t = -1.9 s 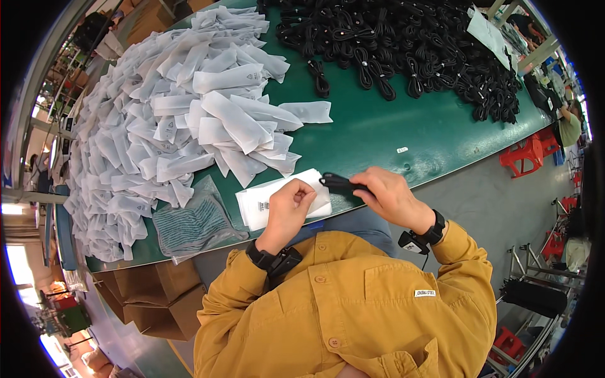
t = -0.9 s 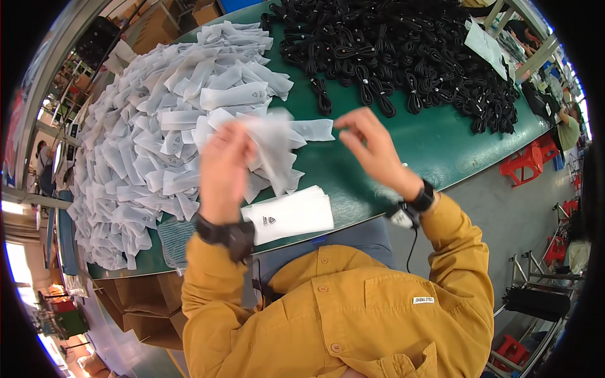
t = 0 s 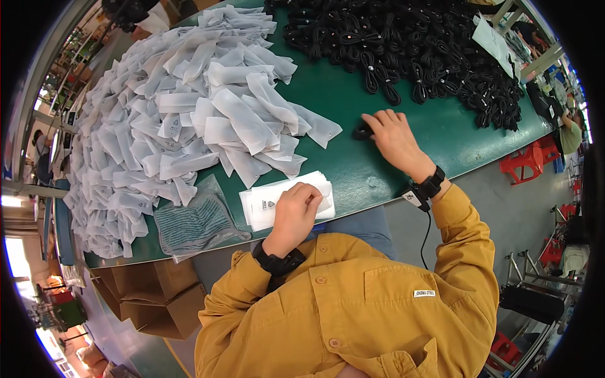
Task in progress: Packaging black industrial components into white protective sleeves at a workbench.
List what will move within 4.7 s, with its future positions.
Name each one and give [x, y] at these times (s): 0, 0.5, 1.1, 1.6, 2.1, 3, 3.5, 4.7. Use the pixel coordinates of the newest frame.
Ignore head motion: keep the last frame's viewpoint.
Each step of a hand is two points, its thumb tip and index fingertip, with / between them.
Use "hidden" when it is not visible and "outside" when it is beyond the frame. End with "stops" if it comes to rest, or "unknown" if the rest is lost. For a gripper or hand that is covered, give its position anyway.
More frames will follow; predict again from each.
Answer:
coiled black cable: [369, 131] [351, 180] [349, 197] [342, 169] [320, 170] hidden hidden hidden
white protective sleeve: [279, 199] [281, 199] [283, 198] [316, 189] [315, 189] [301, 149] hidden hidden
left hand: [319, 198]/[315, 196] [313, 193]/[310, 192] [323, 198]/[322, 196] [318, 172]/[318, 174] [304, 147]/[319, 144] [276, 121]/[288, 122] [271, 113]/[267, 70] [277, 125]/[288, 89]
right hand: [377, 132]/[366, 117] [354, 188]/[345, 166] [346, 203]/[336, 187] [338, 185]/[336, 159] [327, 183]/[323, 164] [291, 90]/[299, 89] [276, 74]/[267, 43] [296, 38]/[292, 28]

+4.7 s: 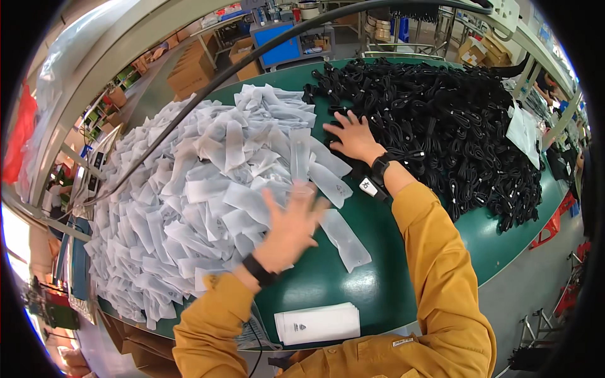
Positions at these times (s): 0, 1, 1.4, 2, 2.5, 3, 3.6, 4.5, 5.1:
coiled black cable: hidden [371, 183] [383, 292] [380, 297] [375, 300] [370, 314] [365, 319] hidden hidden
white protective sleeve: [318, 323] [318, 323] [318, 323] [318, 323] [318, 323] [311, 322] [318, 319] [279, 281] [279, 281]
coiled black cable: hidden hidden hidden hidden [397, 243] [397, 243] [397, 243] [400, 234] [377, 307]
white protective sleeve: hidden hidden hidden hidden hidden hidden hidden [324, 329] [309, 318]
left hand: [311, 242]/[325, 208] [342, 326]/[343, 314] [322, 338]/[320, 327] [250, 318]/[244, 313] [348, 318]/[344, 314] [338, 312]/[335, 311] [339, 319]/[338, 318] [294, 291]/[287, 279] [343, 312]/[338, 312]
right hand: [334, 140]/[330, 126] [381, 193]/[378, 178] [385, 299]/[380, 280] [382, 304]/[381, 286] [380, 304]/[378, 289] [377, 316]/[371, 308] [370, 321]/[361, 313] [393, 253]/[394, 242] [381, 314]/[384, 300]

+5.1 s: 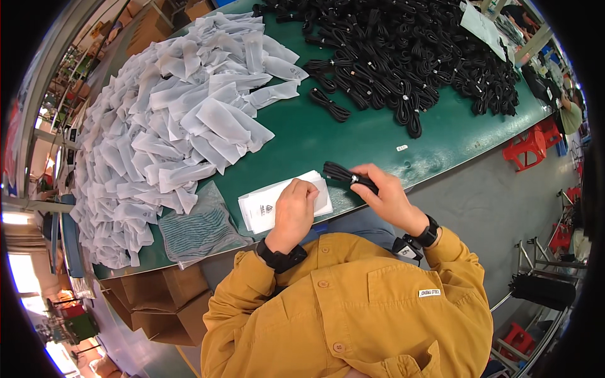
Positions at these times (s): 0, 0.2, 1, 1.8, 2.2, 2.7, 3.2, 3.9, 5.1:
coiled black cable: [349, 177] [344, 194] [346, 201] [298, 176] hidden hidden hidden hidden hidden
white protective sleeve: [279, 201] [279, 201] [285, 198] [297, 179] [237, 96] [236, 108] [236, 108] [236, 108] hidden
coiled black cable: [329, 105] [329, 105] [329, 105] [329, 105] [328, 101] [339, 153] [340, 190] [332, 170] hidden
white protective sleeve: hidden hidden hidden hidden [282, 202] [282, 202] [278, 201] [314, 196] [260, 116]
coiled black cable: hidden hidden hidden hidden hidden [411, 120] [411, 120] [411, 120] [357, 176]
left hand: [316, 194]/[311, 194] [311, 192]/[307, 192] [316, 201]/[314, 199] [291, 151]/[296, 155] [206, 119]/[202, 113] [320, 199]/[317, 194] [309, 192]/[306, 190] [314, 182]/[310, 181] [316, 197]/[312, 195]
right hand: [356, 187]/[355, 169] [352, 200]/[351, 184] [351, 202]/[346, 199] [319, 179]/[312, 163] [341, 109]/[335, 97] [351, 159]/[350, 147] [361, 195]/[345, 182] [339, 177]/[337, 163] [364, 182]/[364, 165]

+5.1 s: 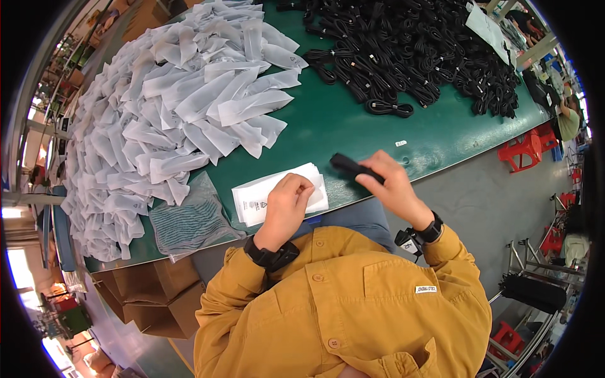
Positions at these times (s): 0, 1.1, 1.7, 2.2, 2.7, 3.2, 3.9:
coiled black cable: [355, 169] [343, 192] hidden hidden hidden hidden hidden
white protective sleeve: [274, 194] [287, 181] [218, 97] [217, 108] stops
coiled black cable: [389, 109] [389, 109] [386, 107] [349, 157] [337, 182] [336, 189] [331, 197]
left hand: [311, 189]/[307, 187] [316, 195]/[317, 193] [199, 104]/[199, 95] [316, 199]/[312, 189] [303, 194]/[300, 191] stops
right hand: [362, 175]/[362, 158] [338, 194]/[332, 180] [401, 106]/[399, 90] [365, 162]/[361, 152] [359, 190]/[351, 176] [361, 192]/[342, 178] [356, 197]/[338, 186]

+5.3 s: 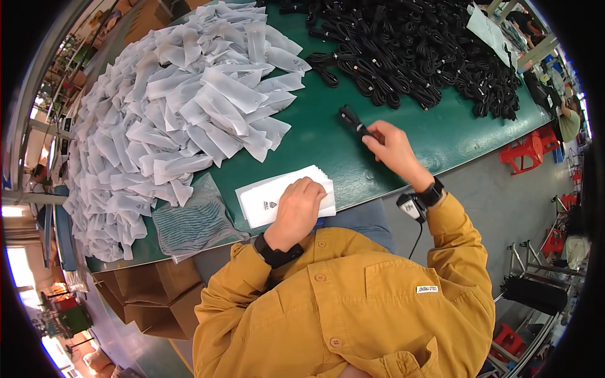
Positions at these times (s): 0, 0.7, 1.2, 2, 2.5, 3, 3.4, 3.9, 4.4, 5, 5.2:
coiled black cable: [358, 127] [351, 195] [344, 194] hidden hidden hidden hidden hidden hidden hidden hidden
white protective sleeve: [279, 197] [284, 189] [288, 183] [246, 114] [274, 115] stops
coiled black cable: hidden hidden hidden hidden [386, 102] [352, 190] [350, 193] [387, 164] [353, 163] [350, 187] [333, 172]
white protective sleeve: hidden hidden hidden [284, 195] [284, 195] [283, 195] [283, 195] [282, 196] [282, 195] [291, 178] [317, 186]
left hand: [320, 195]/[318, 191] [317, 194]/[317, 191] [310, 192]/[309, 189] [213, 96]/[216, 88] [324, 198]/[323, 191] [310, 187]/[309, 185] [312, 192]/[311, 190] [311, 191]/[310, 188] [307, 185]/[306, 182] [323, 189]/[326, 187] [314, 170]/[310, 166]
right hand: [367, 143]/[370, 135] [360, 197]/[357, 184] [350, 185]/[355, 191] [348, 112]/[344, 99] [383, 100]/[386, 94] [371, 193]/[368, 184] [365, 194]/[360, 189] [375, 168]/[379, 158] [363, 177]/[366, 161] [347, 195]/[343, 178] [341, 184]/[336, 165]

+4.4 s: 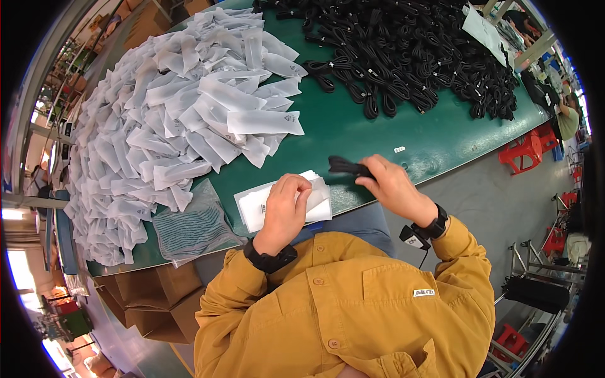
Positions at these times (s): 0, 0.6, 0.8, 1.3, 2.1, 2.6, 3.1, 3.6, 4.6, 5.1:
coiled black cable: [351, 168] [347, 191] [330, 177] hidden hidden hidden hidden hidden hidden hidden
white protective sleeve: [281, 200] [289, 184] [314, 191] [224, 101] [229, 95] [229, 95] [229, 95] hidden hidden hidden
coiled black cable: [371, 105] [371, 105] [371, 105] [378, 100] [350, 182] [346, 192] [345, 199] hidden hidden hidden
white protective sleeve: hidden hidden hidden [287, 198] [278, 200] [277, 200] [288, 187] [235, 105] stops
coiled black cable: hidden hidden hidden hidden [353, 91] [353, 91] [353, 91] [353, 91] [346, 168] [347, 180]
left hand: [305, 191]/[304, 188] [321, 194]/[323, 192] [311, 175]/[307, 171] [241, 121]/[234, 109] [316, 198]/[314, 196] [312, 197]/[309, 194] [318, 193]/[315, 192] [197, 95]/[209, 90] [303, 215]/[303, 202] [313, 194]/[310, 190]
right hand: [360, 181]/[363, 165] [345, 200]/[340, 183] [338, 189]/[332, 170] [375, 111]/[377, 97] [365, 189]/[364, 178] [361, 199]/[359, 186] [347, 202]/[341, 188] [366, 105]/[360, 88] [366, 152]/[355, 143] [362, 188]/[361, 176]

